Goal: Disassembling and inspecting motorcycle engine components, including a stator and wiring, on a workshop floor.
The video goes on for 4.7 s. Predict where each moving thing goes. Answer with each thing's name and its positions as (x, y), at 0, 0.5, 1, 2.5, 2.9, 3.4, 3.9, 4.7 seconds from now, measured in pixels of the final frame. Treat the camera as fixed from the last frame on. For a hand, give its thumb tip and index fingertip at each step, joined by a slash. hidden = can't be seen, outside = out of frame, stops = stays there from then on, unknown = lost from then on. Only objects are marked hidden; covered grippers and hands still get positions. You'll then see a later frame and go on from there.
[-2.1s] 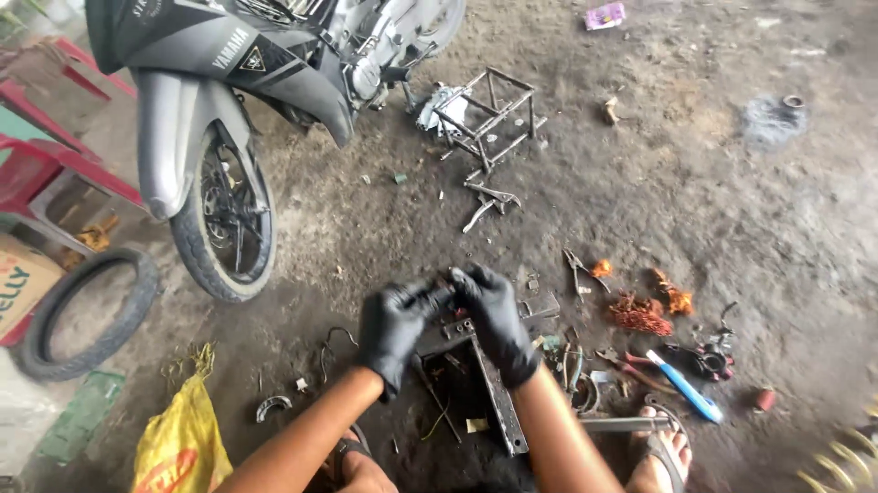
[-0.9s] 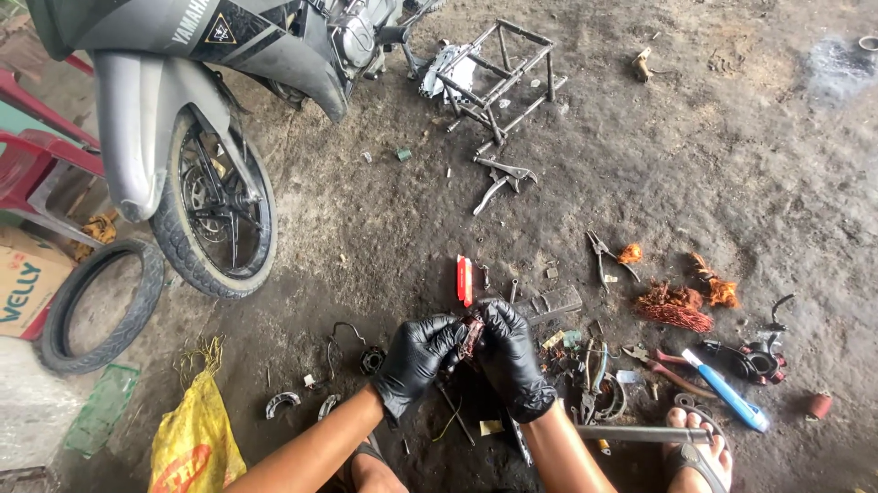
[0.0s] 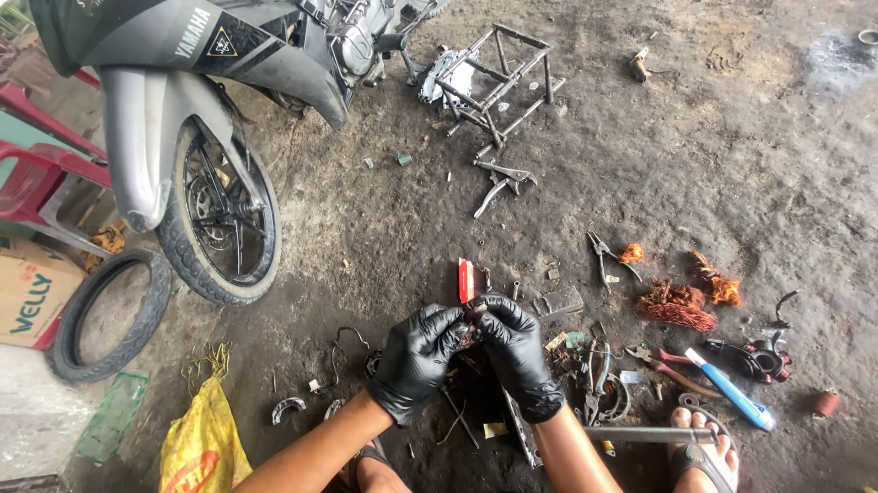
small stator piece with copper winding: (471, 323) (473, 335) (472, 308) (456, 323) (455, 316) (452, 316) (459, 315) (454, 322)
left hand: (465, 328)/(466, 310) (462, 335)/(472, 328) (464, 325)/(464, 305) (445, 311)/(446, 300) (437, 305)/(444, 294) (434, 305)/(442, 291) (441, 316)/(452, 298) (446, 317)/(456, 314)
right hand: (481, 318)/(478, 308) (482, 325)/(478, 321) (468, 321)/(469, 303) (473, 318)/(466, 307) (492, 309)/(476, 303) (481, 306)/(472, 298) (478, 304)/(469, 298) (461, 333)/(461, 302)

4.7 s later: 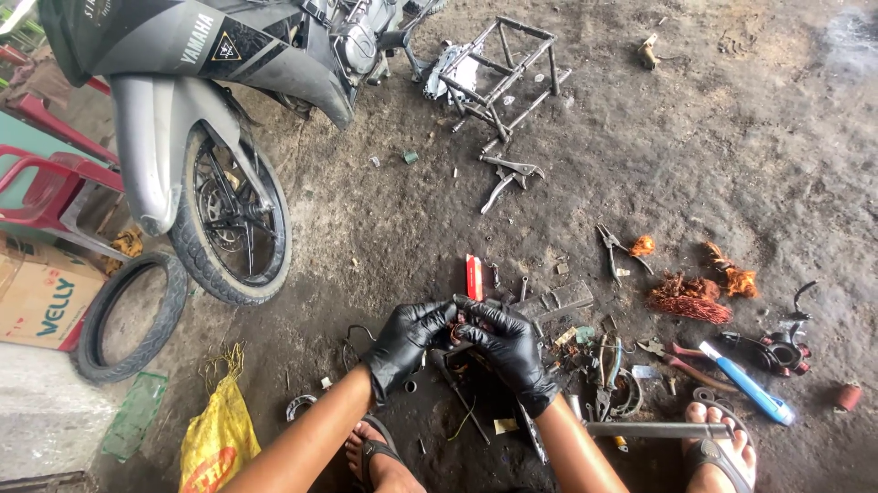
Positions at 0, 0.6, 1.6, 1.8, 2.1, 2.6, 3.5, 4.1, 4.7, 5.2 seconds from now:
small stator piece with copper winding: (458, 322) (459, 310) (451, 328) (455, 330) (457, 328) (470, 299) (450, 299) (451, 303) (451, 310) (439, 302)
left hand: (450, 316)/(461, 313) (459, 327)/(461, 296) (450, 314)/(461, 297) (455, 319)/(466, 307) (474, 332)/(474, 302) (462, 318)/(461, 292) (444, 305)/(450, 294) (443, 308)/(449, 301) (446, 317)/(453, 309) (438, 309)/(441, 297)
right hand: (466, 333)/(465, 301) (480, 322)/(472, 303) (604, 285)/(595, 282) (661, 292)/(648, 295) (528, 288)/(521, 276) (489, 298)/(475, 279) (455, 320)/(452, 306) (455, 329)/(447, 321) (469, 329)/(457, 342) (458, 327)/(446, 319)

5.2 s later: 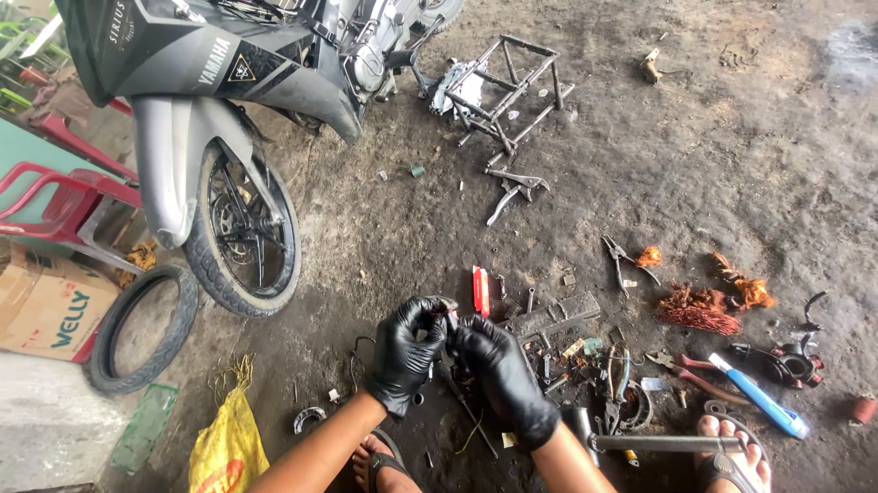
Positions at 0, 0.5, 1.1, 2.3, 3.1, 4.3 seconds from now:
right hand: (465, 335)/(453, 328) (468, 319)/(458, 329) (463, 336)/(457, 320) (453, 343)/(457, 321) (464, 332)/(464, 321) (448, 342)/(448, 326)

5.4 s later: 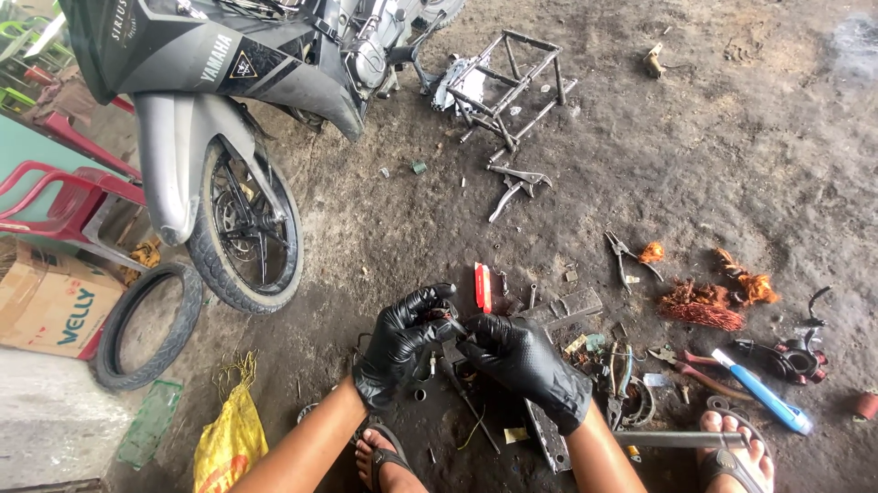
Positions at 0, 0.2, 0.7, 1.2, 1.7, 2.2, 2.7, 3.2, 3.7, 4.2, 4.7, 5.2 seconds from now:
small stator piece with copper winding: (442, 316) (442, 314) (449, 313) (447, 301) (453, 302) (457, 309) stops
small dark-handled screwdriver: (462, 331) (464, 328) (465, 349) (458, 321) (467, 330) (466, 337) (470, 340) (470, 339) (466, 333) (468, 361) stops
left hand: (449, 330)/(451, 291) (446, 329)/(448, 297) (444, 317)/(452, 299) (441, 317)/(447, 298) (446, 317)/(453, 296) (445, 318)/(457, 309) (449, 320)/(463, 317) (446, 316)/(462, 312) (447, 316)/(460, 313) stops
right hand: (478, 343)/(465, 336) (474, 343)/(465, 332) (473, 326)/(463, 326) (459, 335)/(462, 330) (453, 335)/(468, 327) (452, 346)/(464, 333) (450, 345)/(467, 333) (453, 344)/(464, 340) (459, 340)/(470, 334) (467, 342)/(472, 330) stops

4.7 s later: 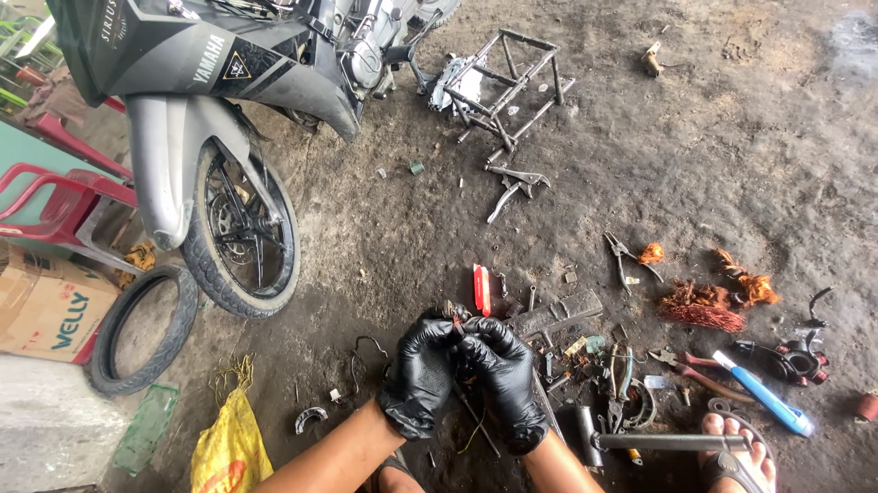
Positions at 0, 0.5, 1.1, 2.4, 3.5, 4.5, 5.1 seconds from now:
left hand: (441, 326)/(452, 316) (437, 321)/(450, 314) (440, 320)/(451, 316) (448, 332)/(459, 320) (446, 317)/(458, 303) (456, 312)/(489, 308) (453, 318)/(469, 314)
right hand: (467, 343)/(467, 327) (465, 340)/(459, 330) (470, 335)/(463, 328) (464, 343)/(466, 330) (446, 344)/(460, 340) (461, 340)/(470, 333) (458, 340)/(467, 333)

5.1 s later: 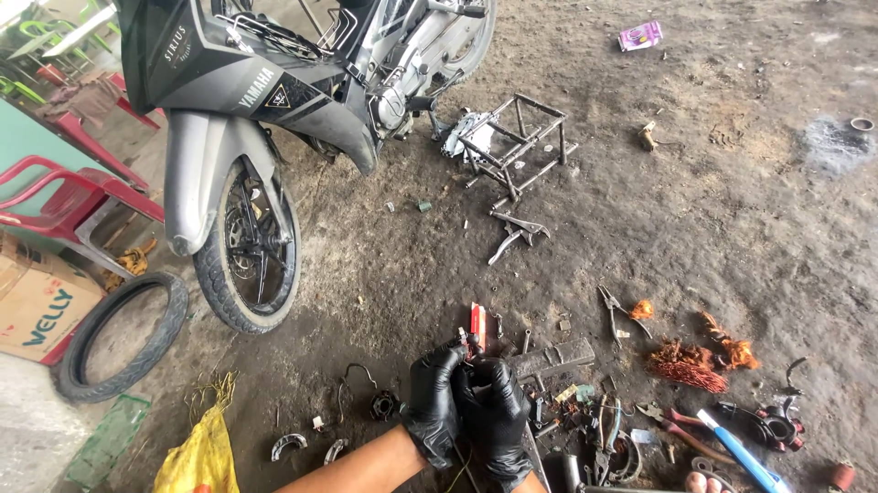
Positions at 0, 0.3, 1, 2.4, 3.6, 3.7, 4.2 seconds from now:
small dark-handled screwdriver: hidden hidden (465, 368) (475, 355) (474, 366) (470, 379) (464, 386)
left hand: (456, 351)/(472, 348) (457, 347)/(476, 341) (450, 348)/(462, 337) stops
right hand: (462, 373)/(472, 366) (465, 374)/(475, 367) (471, 370)/(477, 359) (496, 365)/(481, 351) (486, 355)/(470, 350) (483, 355)/(473, 348) (480, 355)/(462, 352)

